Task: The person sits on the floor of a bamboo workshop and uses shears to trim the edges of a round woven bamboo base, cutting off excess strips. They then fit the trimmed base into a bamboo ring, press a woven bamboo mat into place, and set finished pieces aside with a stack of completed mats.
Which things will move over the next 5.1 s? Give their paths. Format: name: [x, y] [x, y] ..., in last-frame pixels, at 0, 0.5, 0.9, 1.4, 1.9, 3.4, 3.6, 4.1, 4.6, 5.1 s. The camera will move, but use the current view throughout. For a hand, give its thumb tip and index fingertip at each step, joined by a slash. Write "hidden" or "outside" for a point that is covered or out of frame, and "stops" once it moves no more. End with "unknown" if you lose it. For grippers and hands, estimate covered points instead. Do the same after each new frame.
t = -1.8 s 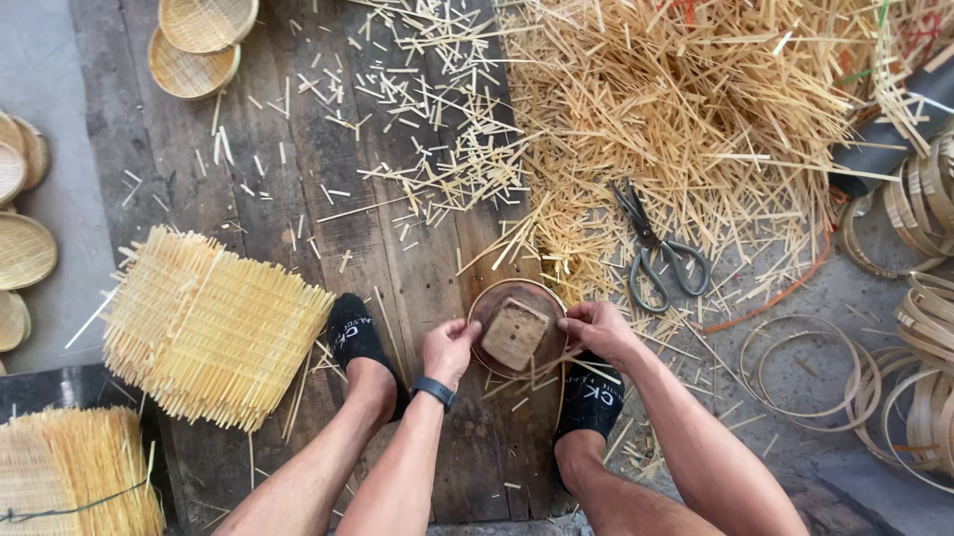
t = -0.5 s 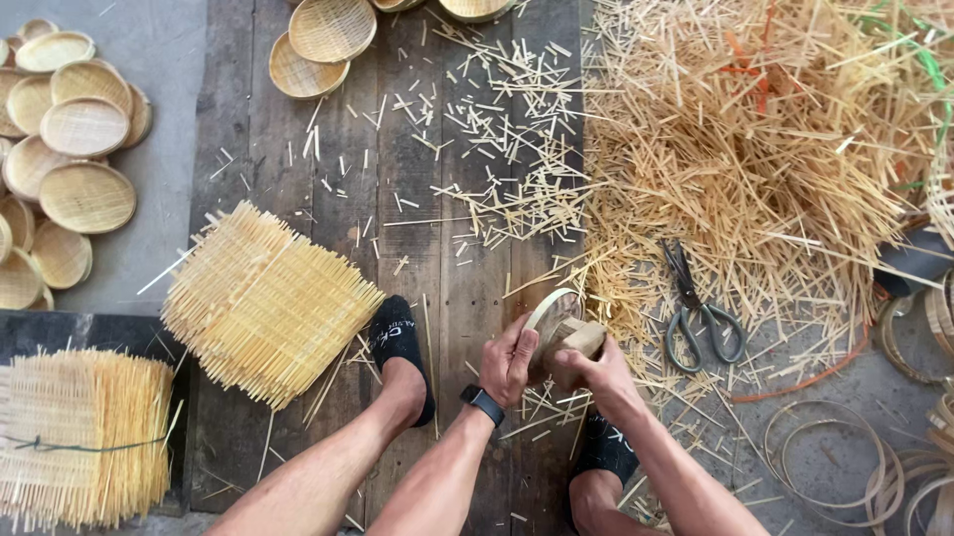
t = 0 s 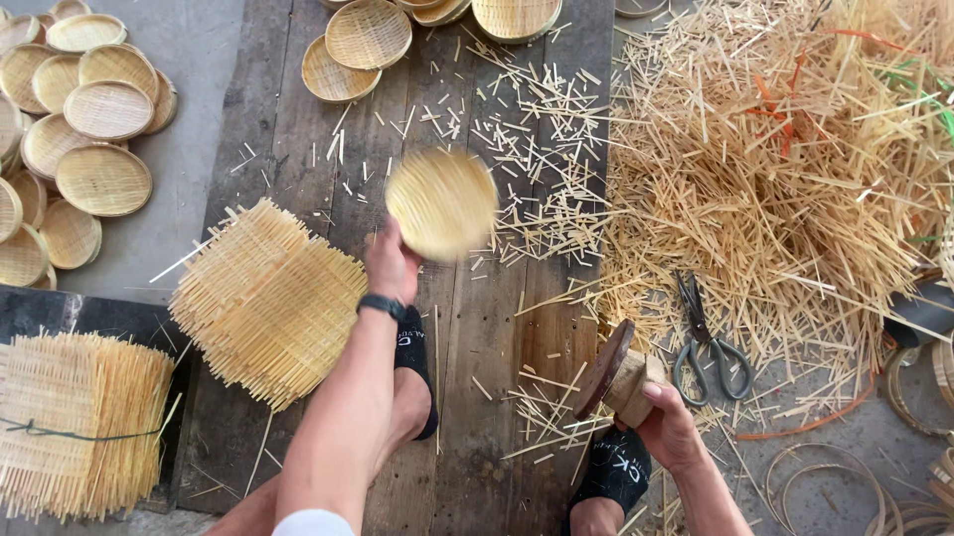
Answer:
round wooden mold with block handle: [619, 378] [557, 357] [553, 362] [549, 361] [547, 360] hidden hidden hidden hidden hidden
round woven bamboo tray: [441, 204] [321, 28] stops
woven bamboo mat: hidden hidden [289, 301] [285, 293] [288, 293] [541, 380] [538, 392] stops
thin bamboo ring: [827, 499] [827, 499] [827, 499] [827, 499] [827, 499] [827, 499] [827, 499] outside outside outside
left hand: [404, 220]/[428, 226] [531, 340]/[527, 330] [336, 323]/[319, 281] [336, 339]/[298, 272] [334, 349]/[305, 286] [485, 368]/[481, 352] [478, 376]/[477, 360] [441, 344]/[402, 315] [613, 405]/[626, 409] [581, 366]/[588, 447]
right hand: [652, 385]/[619, 379] [622, 361]/[590, 340] [582, 370]/[572, 373] [576, 368]/[566, 373] [588, 385]/[580, 395] [584, 380]/[595, 372] [581, 387]/[595, 377] [758, 531]/[762, 532] [743, 487]/[755, 428] [616, 480]/[615, 468]

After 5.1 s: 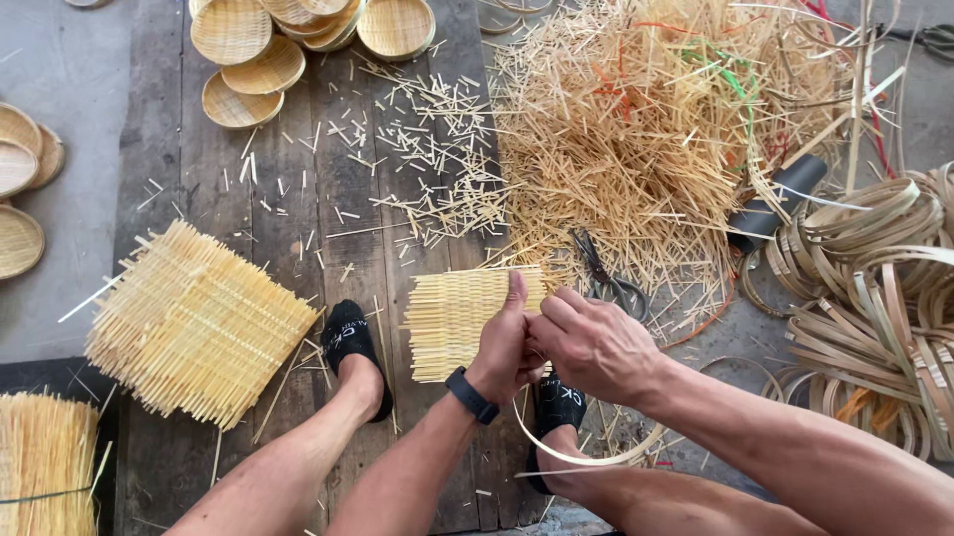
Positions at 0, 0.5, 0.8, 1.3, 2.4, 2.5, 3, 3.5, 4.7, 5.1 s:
metal shears: [604, 277] [604, 277] [604, 277] [604, 277] [604, 277] [604, 277] [604, 277] [604, 277] [596, 280] [592, 321]
woven bamboo mat: [470, 322] [470, 322] [470, 322] [470, 322] [470, 322] [470, 322] [478, 305] [482, 308] [474, 310] [482, 304]
thin bamboo ring: [589, 402] [491, 294] [488, 331] [477, 316] [471, 323] [470, 321] [469, 301] [467, 282] hidden hidden
left hand: [508, 274]/[526, 336] [430, 257]/[448, 272] [469, 271]/[457, 291] [446, 304]/[439, 293] [438, 319]/[431, 313] [439, 321]/[431, 314] [477, 287]/[476, 277] [476, 283]/[477, 283] [475, 350]/[460, 316] [502, 338]/[488, 280]
right hand: [550, 346]/[546, 335] [574, 240]/[558, 266] [535, 273]/[553, 302] [522, 303]/[530, 300] [515, 312]/[523, 307] [514, 311]/[522, 304] [459, 374]/[462, 307] [462, 353]/[454, 315] [593, 318]/[613, 289] [582, 344]/[596, 334]

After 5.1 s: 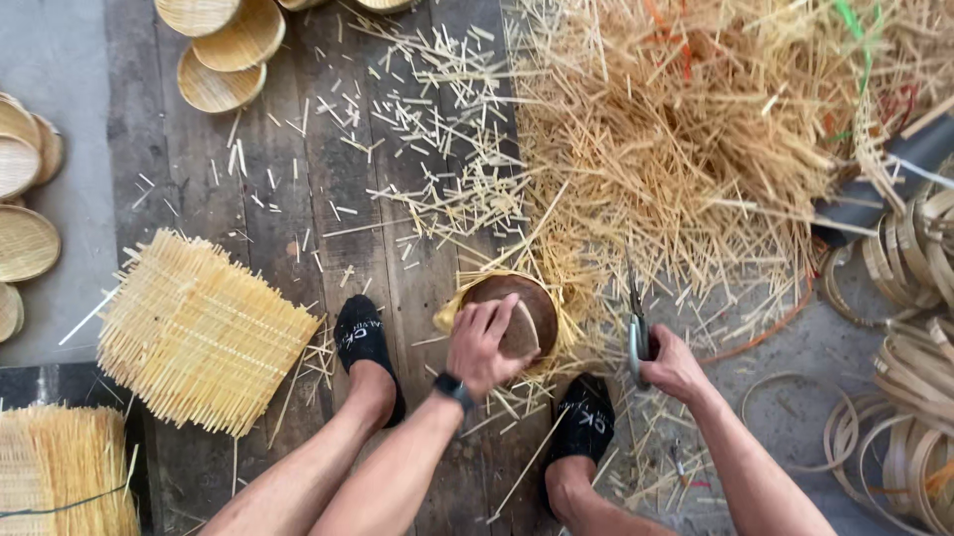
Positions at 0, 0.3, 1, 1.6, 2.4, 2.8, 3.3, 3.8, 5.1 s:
metal shears: [638, 328] [577, 326] [591, 316] [583, 314] [582, 316] [580, 315] [580, 312] [579, 308] [649, 308]
left hand: [530, 355]/[514, 293] [540, 355]/[483, 297] [513, 367]/[511, 301] [526, 358]/[499, 296] [509, 367]/[520, 302] [522, 358]/[505, 298] [521, 354]/[488, 295] [520, 352]/[511, 297] [500, 331]/[468, 289]
right hand: [624, 357]/[642, 342] [581, 348]/[613, 324] [600, 327]/[619, 310] [605, 319]/[619, 305] [606, 321]/[616, 303] [608, 317]/[616, 307] [603, 315]/[616, 310] [597, 320]/[614, 300] [626, 327]/[637, 328]

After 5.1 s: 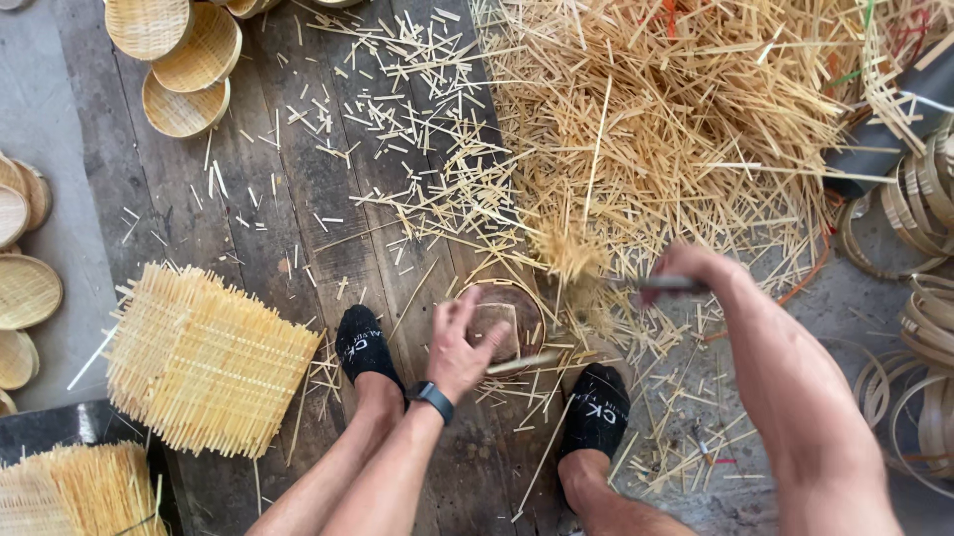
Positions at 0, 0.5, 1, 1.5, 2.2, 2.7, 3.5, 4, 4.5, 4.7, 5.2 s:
round wooden mold with block handle: [499, 325] [521, 339] [521, 339] [520, 338] [523, 345] [555, 304] [500, 299] [492, 291] stops
metal shears: [656, 284] [644, 266] [632, 255] stops
woven bamboo mat: [499, 325] [514, 336] [527, 339] [518, 340] [491, 324] [463, 323] outside outside hidden hidden hidden
woven bamboo mat: hidden hidden hidden hidden hidden hidden hidden [213, 323] [207, 316] [208, 297] [331, 272]
left hand: [504, 323]/[467, 283] [514, 281]/[505, 276] [510, 279]/[500, 273] [484, 320]/[477, 317] [491, 334]/[485, 310] [443, 282]/[445, 290] [474, 288]/[461, 283] [258, 336]/[209, 311] [289, 361]/[222, 320] [229, 304]/[226, 298] [341, 300]/[342, 295]
right hand: [636, 305]/[647, 304] [602, 312]/[623, 284] [563, 316]/[564, 319] [565, 325]/[567, 330] [554, 333]/[551, 298] [590, 301]/[571, 293] [547, 285]/[533, 282] [531, 312]/[533, 327] [544, 320]/[537, 330] [548, 316]/[537, 324] [564, 301]/[551, 311]

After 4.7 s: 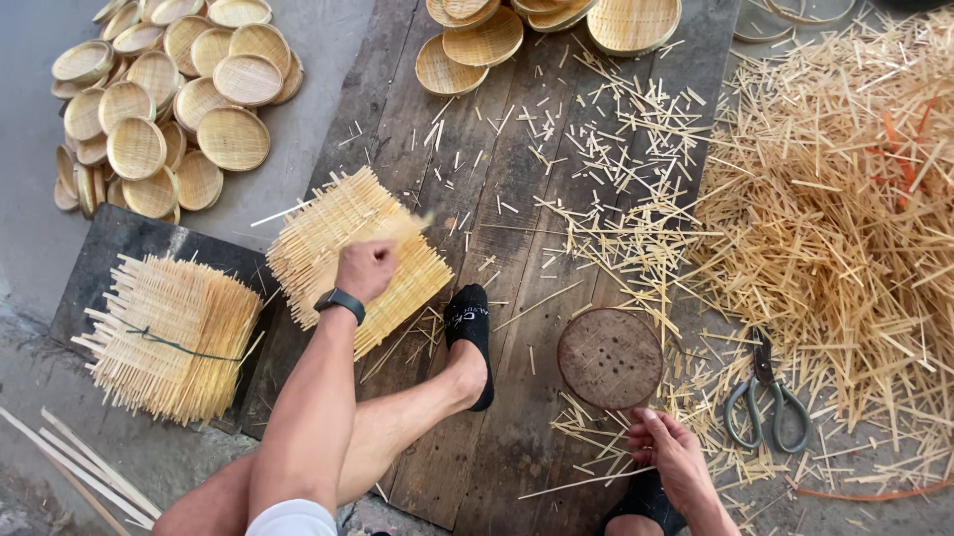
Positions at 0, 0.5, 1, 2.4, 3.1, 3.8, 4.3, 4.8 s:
woven bamboo mat: [385, 238] [490, 270] [602, 339] [602, 383] stops
small woven bamboo mat: hidden [438, 279] [474, 301] stops
left hand: [396, 252]/[393, 246] [482, 296]/[485, 293] [571, 381]/[572, 385] [481, 353]/[448, 312] [647, 409]/[658, 427] [626, 360]/[643, 407] [620, 347]/[604, 376] [579, 319]/[586, 351]
right hand: [648, 409]/[629, 410] [674, 405]/[654, 407] [703, 395]/[674, 392] outside [741, 493]/[771, 460] [689, 428]/[693, 399] [725, 382]/[714, 432] [753, 392]/[702, 402]

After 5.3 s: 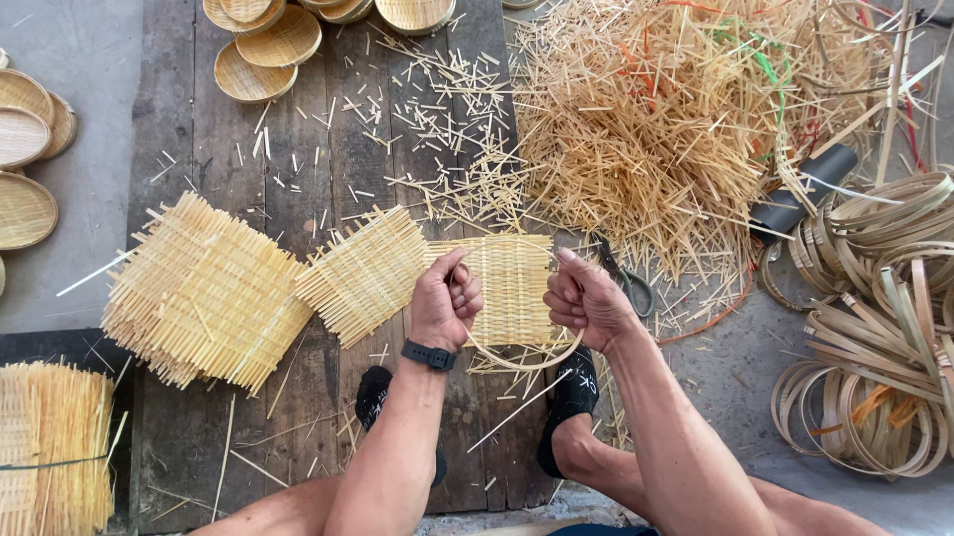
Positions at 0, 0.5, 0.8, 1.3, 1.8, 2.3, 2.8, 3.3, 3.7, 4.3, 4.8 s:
metal shears: [620, 275] [620, 275] [620, 275] [620, 275] [620, 275] [620, 275] [620, 275] [620, 275] [614, 276] [603, 305] [565, 320]
thin bamboo ring: [520, 313] [497, 286] [489, 295] [487, 298] [489, 297] [495, 298] [493, 296] [489, 296] hidden hidden hidden
left hand: [455, 248]/[455, 277] [444, 266]/[444, 268] [451, 287]/[441, 283] [451, 289]/[439, 287] [453, 286]/[445, 286] [493, 253]/[491, 244] [489, 248]/[490, 254] [506, 266]/[495, 245] [492, 328]/[502, 312] [518, 311]/[514, 259] [522, 312]/[492, 259]
right hand: [569, 248]/[580, 293] [542, 279]/[548, 273] [532, 283]/[535, 278] [528, 284]/[534, 277] [528, 282]/[534, 276] [479, 351]/[472, 281] [482, 286]/[489, 254] [545, 223]/[547, 231] [626, 313]/[638, 306] [595, 335]/[600, 332] [548, 330]/[560, 348]

